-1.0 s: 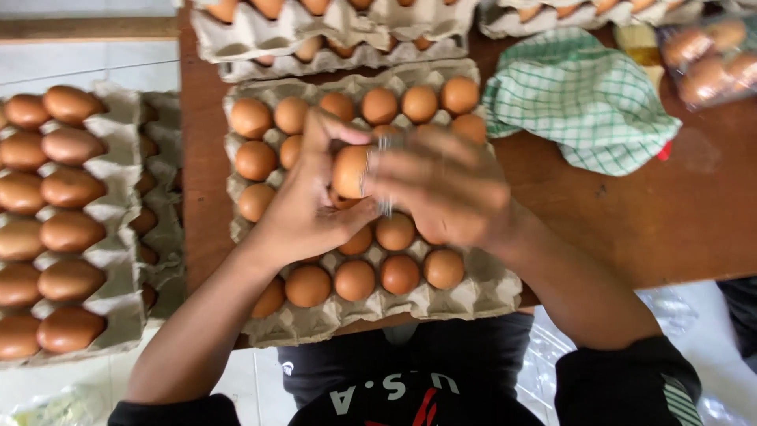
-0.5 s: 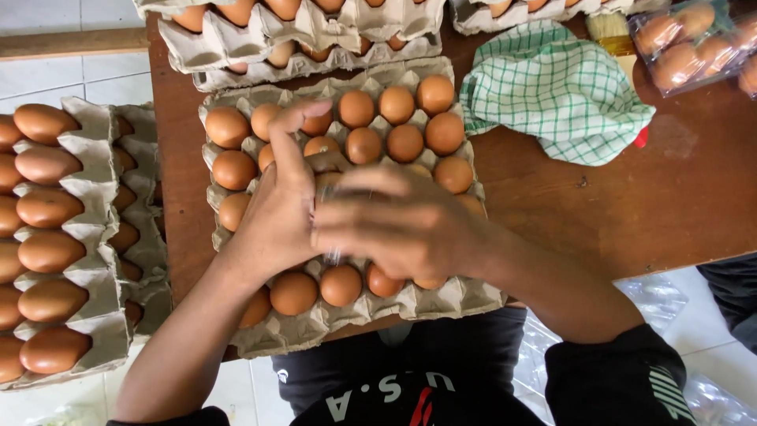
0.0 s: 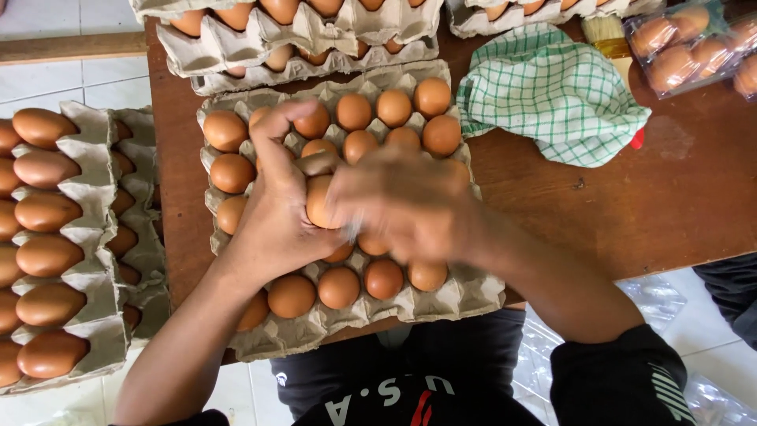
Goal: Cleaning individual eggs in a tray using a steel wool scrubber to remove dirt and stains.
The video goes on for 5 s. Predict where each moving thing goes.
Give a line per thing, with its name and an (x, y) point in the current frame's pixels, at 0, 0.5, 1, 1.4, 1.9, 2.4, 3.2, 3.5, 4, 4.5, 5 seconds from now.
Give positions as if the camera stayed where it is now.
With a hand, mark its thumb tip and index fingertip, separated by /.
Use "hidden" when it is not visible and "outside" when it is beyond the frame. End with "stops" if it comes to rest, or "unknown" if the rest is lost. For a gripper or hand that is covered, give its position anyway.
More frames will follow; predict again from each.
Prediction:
light brown egg: (328, 201) (315, 194) (323, 201) (323, 192) (324, 191) (322, 153) (311, 145) (306, 149) (306, 142) (295, 160) (328, 173)
steel wool scrubber: (354, 213) (349, 208) (368, 182) (364, 204) (376, 185) (373, 181) (369, 175) (366, 180) (380, 176) (369, 178) (373, 163)
left hand: (356, 212)/(316, 115) (354, 205)/(308, 109) (357, 208)/(328, 139) (352, 208)/(322, 143) (352, 210)/(322, 147) (345, 170)/(337, 116) (280, 123)/(315, 107) (264, 117)/(323, 120) (292, 137)/(299, 116) (271, 127)/(314, 127) (313, 141)/(346, 140)
right hand: (365, 190)/(337, 208) (346, 191)/(332, 203) (348, 186)/(338, 184) (328, 219)/(323, 215) (335, 201)/(331, 199) (373, 147)/(337, 136) (340, 190)/(326, 176) (336, 209)/(319, 203) (341, 190)/(325, 184) (337, 203)/(315, 205) (346, 167)/(340, 163)

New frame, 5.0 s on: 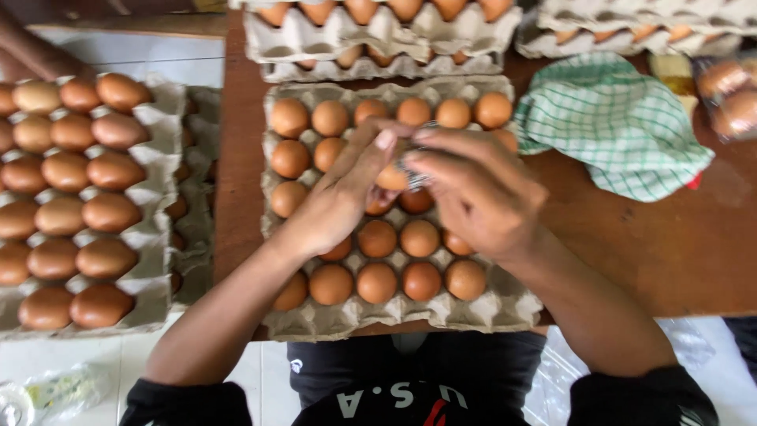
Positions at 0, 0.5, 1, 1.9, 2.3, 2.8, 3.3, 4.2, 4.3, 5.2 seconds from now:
light brown egg: (394, 167) (376, 195) (362, 215) (380, 256) (395, 256) (394, 266) (515, 278) stops
steel wool scrubber: (419, 166) (393, 173) (455, 187) (570, 213) stops
left hand: (388, 134)/(413, 138) (400, 156)/(393, 143) (419, 225)/(405, 206) (432, 257)/(417, 236) (441, 257)/(425, 236) (455, 272)/(428, 239) (565, 290)/(549, 272) (493, 304)/(472, 296) (486, 305)/(467, 297) (386, 329)/(376, 314)
right hand: (414, 163)/(410, 159) (439, 186)/(447, 185) unknown

